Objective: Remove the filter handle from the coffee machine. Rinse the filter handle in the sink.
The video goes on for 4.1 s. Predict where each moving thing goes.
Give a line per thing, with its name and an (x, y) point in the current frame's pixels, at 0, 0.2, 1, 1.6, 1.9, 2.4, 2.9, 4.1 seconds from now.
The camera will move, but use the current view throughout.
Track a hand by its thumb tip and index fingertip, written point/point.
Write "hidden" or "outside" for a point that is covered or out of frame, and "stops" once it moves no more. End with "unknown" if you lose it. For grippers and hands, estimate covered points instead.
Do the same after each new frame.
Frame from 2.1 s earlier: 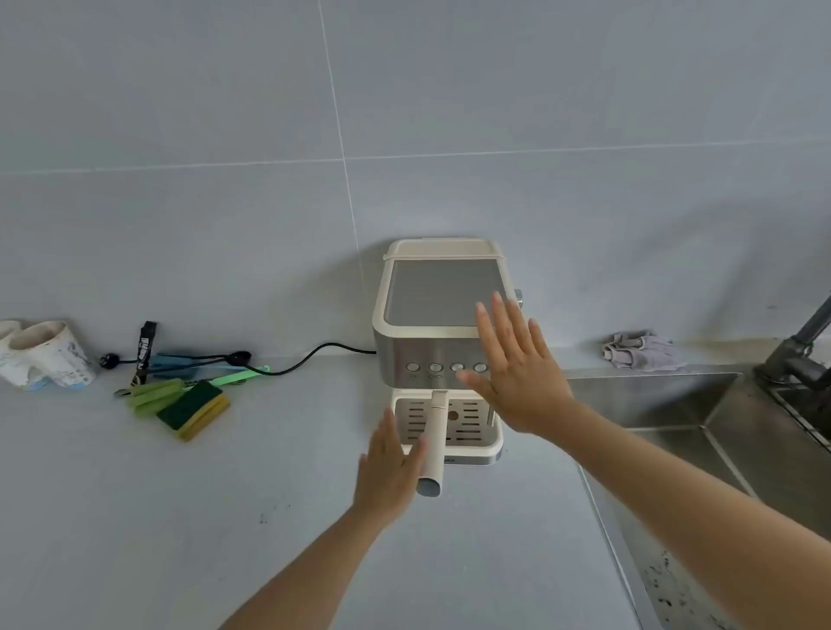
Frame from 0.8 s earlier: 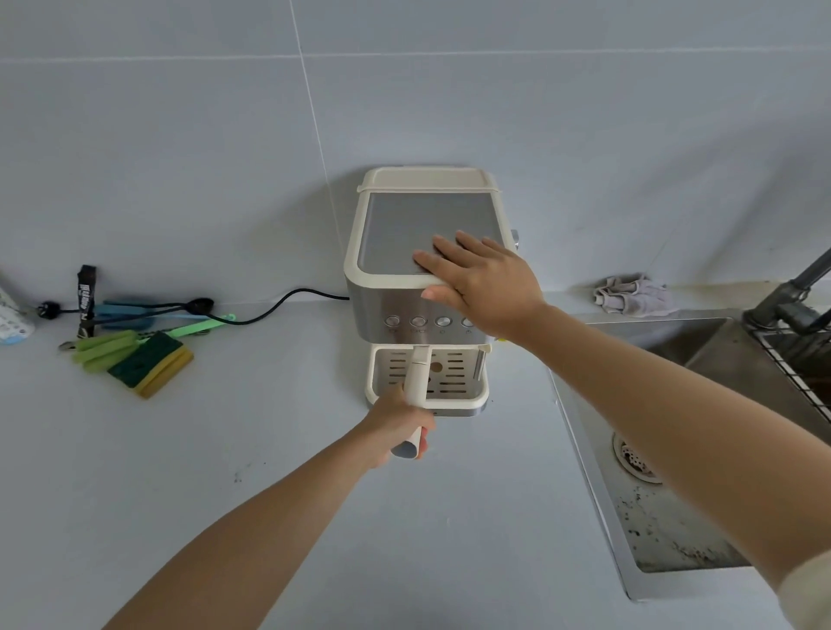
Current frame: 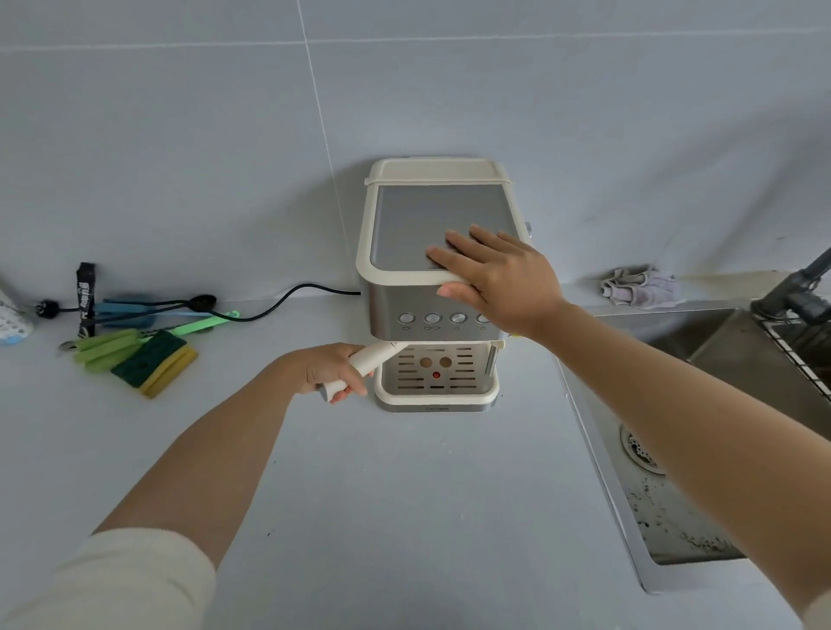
white filter handle with metal basket: (377, 355) (379, 357) (380, 385) (458, 461) (491, 458) (571, 427) (708, 381) (731, 352)
dark metal faucet lever: (819, 312) (819, 312) (819, 312) (819, 312) (819, 312) (819, 312) (819, 312) outside
left hand: (363, 395)/(369, 376) (368, 397)/(374, 380) (361, 430)/(361, 415) (440, 520)/(441, 499) (469, 512)/(472, 495) (548, 475)/(550, 461) (701, 436)/(696, 417) (729, 401)/(720, 386)
right hand: (438, 276)/(441, 256) (437, 283)/(439, 256) (436, 279)/(436, 253) (440, 282)/(445, 244) (492, 301)/(517, 242) (692, 367)/(762, 331) (825, 331)/outside outside

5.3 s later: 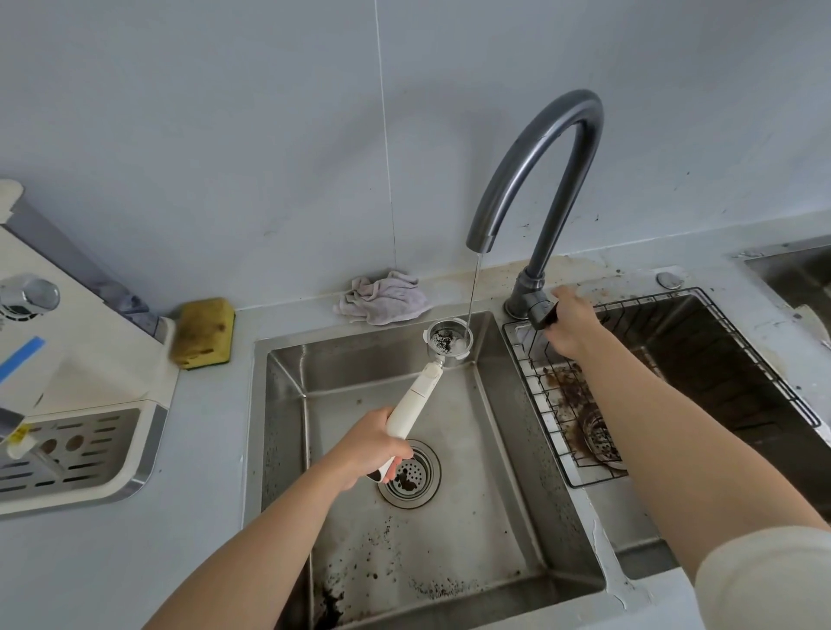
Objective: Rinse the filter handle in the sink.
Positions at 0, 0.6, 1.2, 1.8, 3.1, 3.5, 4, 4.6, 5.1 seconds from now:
white filter handle with metal basket: (415, 395) (430, 398) (434, 413) (445, 383) (427, 376) (413, 371) (402, 368) (416, 381) (438, 412)
left hand: (408, 455)/(412, 427) (425, 458)/(424, 438) (432, 472)/(437, 445) (441, 442)/(443, 412) (415, 434)/(414, 408) (392, 416)/(383, 398) (362, 412)/(363, 392) (407, 437)/(406, 412) (438, 463)/(438, 451)
right hand: (551, 293)/(540, 300) (444, 381)/(437, 375) (435, 394)/(436, 387) (447, 364)/(448, 356) (422, 369)/(426, 358) (412, 366)/(410, 353) (399, 364)/(395, 363) (411, 372)/(419, 363) (435, 394)/(444, 376)

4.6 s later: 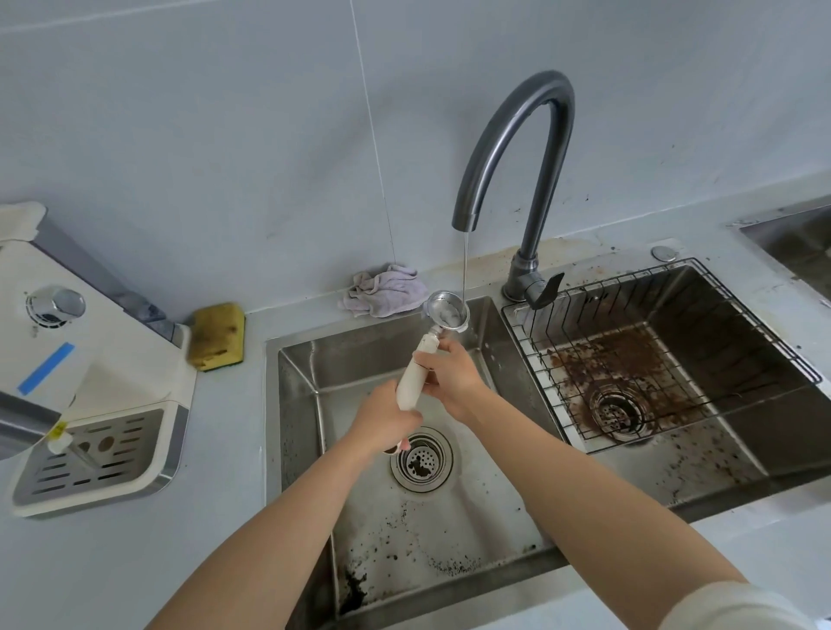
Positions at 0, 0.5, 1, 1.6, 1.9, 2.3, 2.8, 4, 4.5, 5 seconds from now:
white filter handle with metal basket: (419, 364) (442, 391) (454, 365) (436, 349) (426, 362) (424, 377) (444, 378) (458, 365) (456, 332) (461, 288)
left hand: (414, 418)/(412, 395) (445, 439)/(444, 427) (461, 419)/(465, 397) (434, 401)/(427, 383) (418, 411)/(416, 392) (427, 420)/(427, 406) (458, 424)/(458, 405) (476, 408)/(478, 382) (466, 384)/(475, 351) (485, 330)/(481, 312)
right hand: (413, 355)/(421, 347) (438, 375)/(446, 358) (447, 351)/(461, 335) (430, 342)/(435, 328) (419, 353)/(422, 343) (416, 359)/(422, 355) (436, 355)/(452, 336) (439, 336)/(457, 320) (434, 311)/(448, 297) (442, 263)/(459, 252)

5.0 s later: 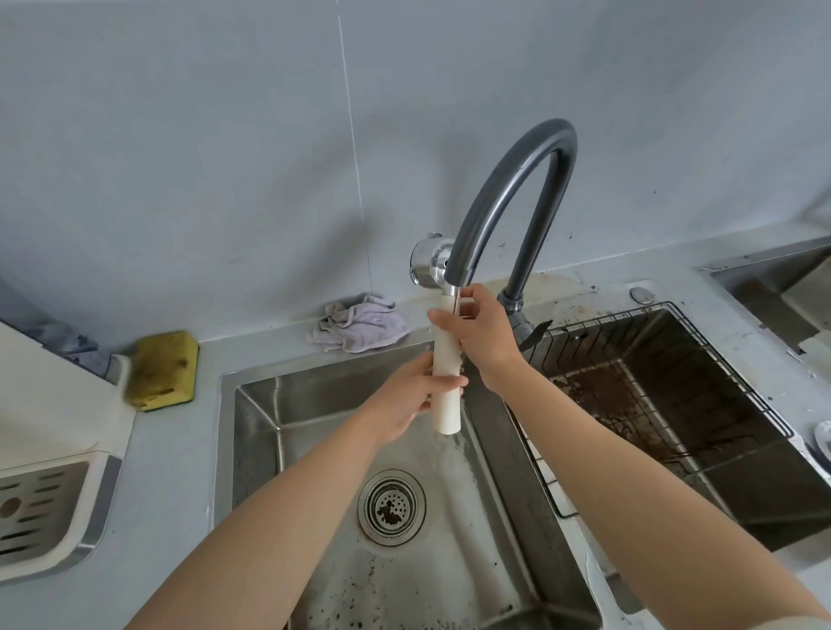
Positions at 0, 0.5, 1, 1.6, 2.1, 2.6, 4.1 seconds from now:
white filter handle with metal basket: (447, 335) (452, 296) (441, 282) (428, 362) (434, 365) (451, 311) (425, 443)
left hand: (471, 383)/(467, 361) (472, 329)/(477, 330) (462, 320)/(460, 318) (449, 409)/(440, 395) (446, 406)/(442, 395) (469, 352)/(461, 346) (441, 489)/(433, 487)
right hand: (426, 308)/(445, 295) (444, 267)/(448, 250) (442, 262)/(437, 250) (438, 326)/(427, 322) (439, 338)/(434, 323) (455, 282)/(446, 266) (430, 409)/(425, 396)

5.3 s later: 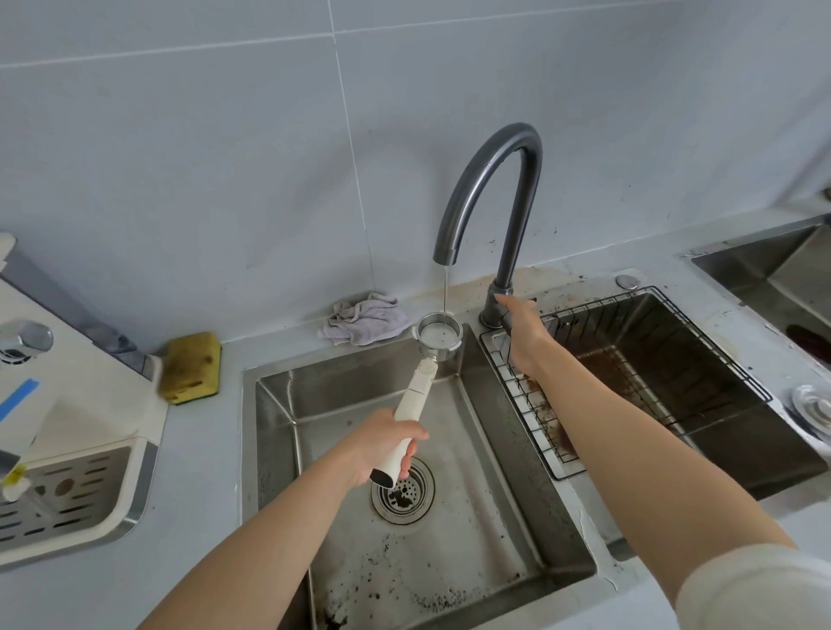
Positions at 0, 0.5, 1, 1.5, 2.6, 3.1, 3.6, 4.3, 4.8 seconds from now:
white filter handle with metal basket: (414, 396) (416, 397) (392, 419) (349, 413) (336, 407) (341, 412) (349, 431) (342, 460) (342, 459)
left hand: (426, 436)/(416, 434) (428, 438)/(420, 434) (406, 462)/(400, 461) (330, 464)/(332, 444) (299, 440)/(290, 422) (308, 451)/(300, 423) (326, 483)/(321, 454) (351, 509)/(351, 504) (358, 498)/(358, 481)
right hand: (492, 294)/(506, 303) (498, 288)/(520, 296) (382, 405)/(386, 401) (328, 413)/(335, 411) (329, 405)/(322, 403) (333, 412)/(327, 412) (332, 433)/(340, 422) (330, 445)/(340, 433) (330, 439)/(340, 425)

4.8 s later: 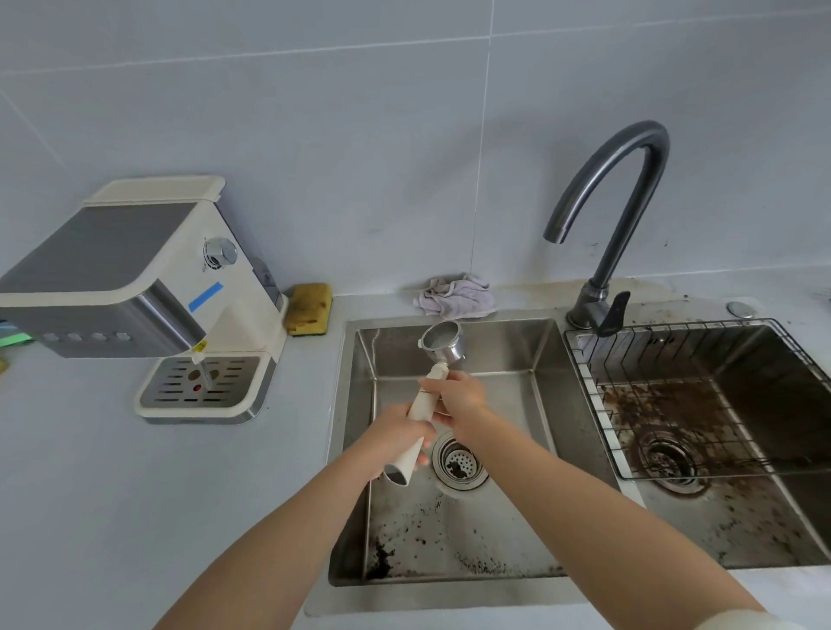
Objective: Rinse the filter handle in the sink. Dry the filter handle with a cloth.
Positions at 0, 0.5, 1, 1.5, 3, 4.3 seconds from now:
white filter handle with metal basket: (425, 400) (410, 374) (394, 356) (395, 354) (407, 362) (416, 334)
crumpled pale purple cloth: (454, 297) (454, 297) (439, 296) (440, 298) (446, 302) (429, 318)
left hand: (434, 434)/(436, 420) (416, 399)/(417, 390) (402, 380)/(401, 374) (404, 376)/(403, 368) (410, 391)/(412, 383) (429, 344)/(426, 340)
right hand: (417, 383)/(426, 375) (416, 340)/(414, 347) (438, 304)/(438, 280) (444, 304)/(441, 290) (432, 271)/(422, 291) (410, 298)/(415, 299)

